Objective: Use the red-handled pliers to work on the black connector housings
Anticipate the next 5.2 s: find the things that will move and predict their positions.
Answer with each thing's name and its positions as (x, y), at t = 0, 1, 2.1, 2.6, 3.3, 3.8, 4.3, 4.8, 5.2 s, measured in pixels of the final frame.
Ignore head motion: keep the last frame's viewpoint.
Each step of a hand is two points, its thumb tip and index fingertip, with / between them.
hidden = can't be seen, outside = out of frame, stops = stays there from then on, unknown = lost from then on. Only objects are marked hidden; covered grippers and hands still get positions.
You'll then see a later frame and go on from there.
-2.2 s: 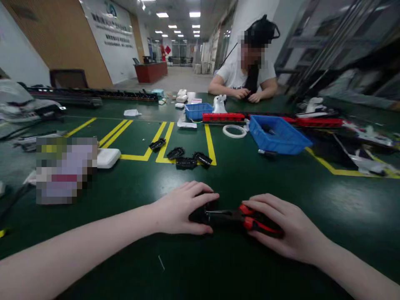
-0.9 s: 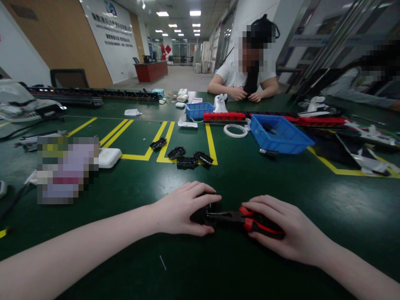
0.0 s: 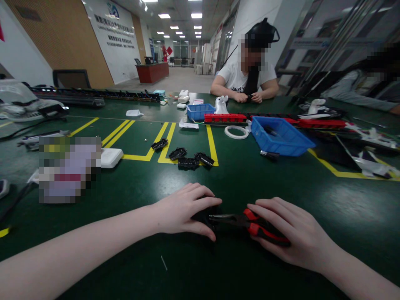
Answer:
left hand: (214, 244)/(222, 202) (216, 235)/(224, 199) (213, 243)/(225, 204) (215, 245)/(223, 204) (215, 240)/(225, 202) (215, 234)/(227, 211) (216, 237)/(228, 214) (215, 237)/(222, 214) (213, 238)/(216, 219)
right hand: (259, 229)/(248, 207) (263, 221)/(249, 205) (259, 225)/(246, 207) (259, 224)/(246, 208) stops

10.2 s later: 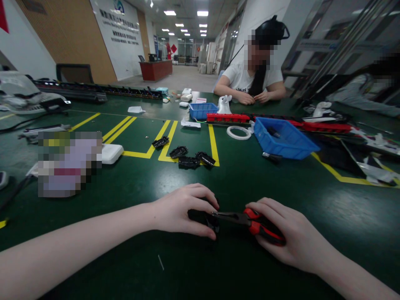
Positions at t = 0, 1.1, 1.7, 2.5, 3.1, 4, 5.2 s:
black connector housing: (207, 217) (205, 212) (205, 211) (204, 211) (206, 213) (205, 212) (203, 209)
left hand: (213, 242)/(220, 220) (210, 236)/(217, 220) (211, 239)/(217, 219) (209, 234)/(217, 219) (210, 232)/(219, 219) (210, 235)/(218, 220) (212, 225)/(217, 213)

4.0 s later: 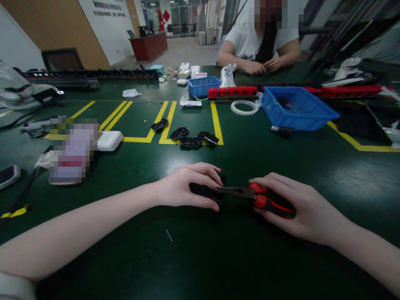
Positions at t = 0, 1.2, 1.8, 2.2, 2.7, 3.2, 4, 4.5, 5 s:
red-handled pliers: (256, 195) (253, 194) (252, 193) (253, 193) (254, 190) (257, 187) (268, 182) (262, 185) (262, 188)
black connector housing: (210, 190) (208, 187) (206, 185) (207, 185) (206, 184) (208, 186) (213, 184) (216, 183) (216, 183)
left hand: (215, 211)/(224, 196) (218, 202)/(222, 190) (218, 199)/(219, 187) (216, 202)/(220, 189) (217, 201)/(218, 188) (217, 205)/(219, 182) (228, 207)/(232, 200) unknown
right hand: (260, 206)/(250, 186) (263, 203)/(253, 181) (261, 205)/(250, 183) (261, 202)/(251, 176) (262, 199)/(253, 174) (266, 193)/(259, 176) (269, 190)/(269, 167) (267, 194)/(263, 171) (266, 195)/(262, 172)

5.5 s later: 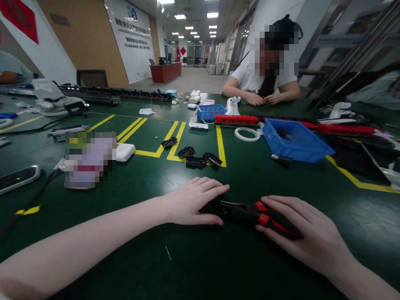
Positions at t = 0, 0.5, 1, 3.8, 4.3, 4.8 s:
red-handled pliers: (259, 213) (261, 214) (257, 216) (250, 219) (251, 222) (254, 222)
left hand: (222, 225)/(232, 189) (224, 222)/(217, 204) (224, 225)/(219, 206) unknown
right hand: (264, 222)/(261, 200) (262, 222)/(261, 200) (259, 222)/(258, 204) (254, 233)/(255, 209) (253, 236)/(254, 212) (256, 236)/(255, 212)

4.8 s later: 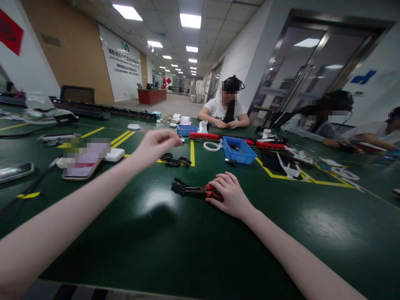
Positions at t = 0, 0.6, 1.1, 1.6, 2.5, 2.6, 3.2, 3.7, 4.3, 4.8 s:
left hand: (177, 145)/(182, 151) (187, 191)/(192, 183) (187, 195)/(188, 187) (186, 197)/(187, 190) (186, 196)/(189, 188) (186, 195)/(189, 188) (183, 192)/(190, 187) stops

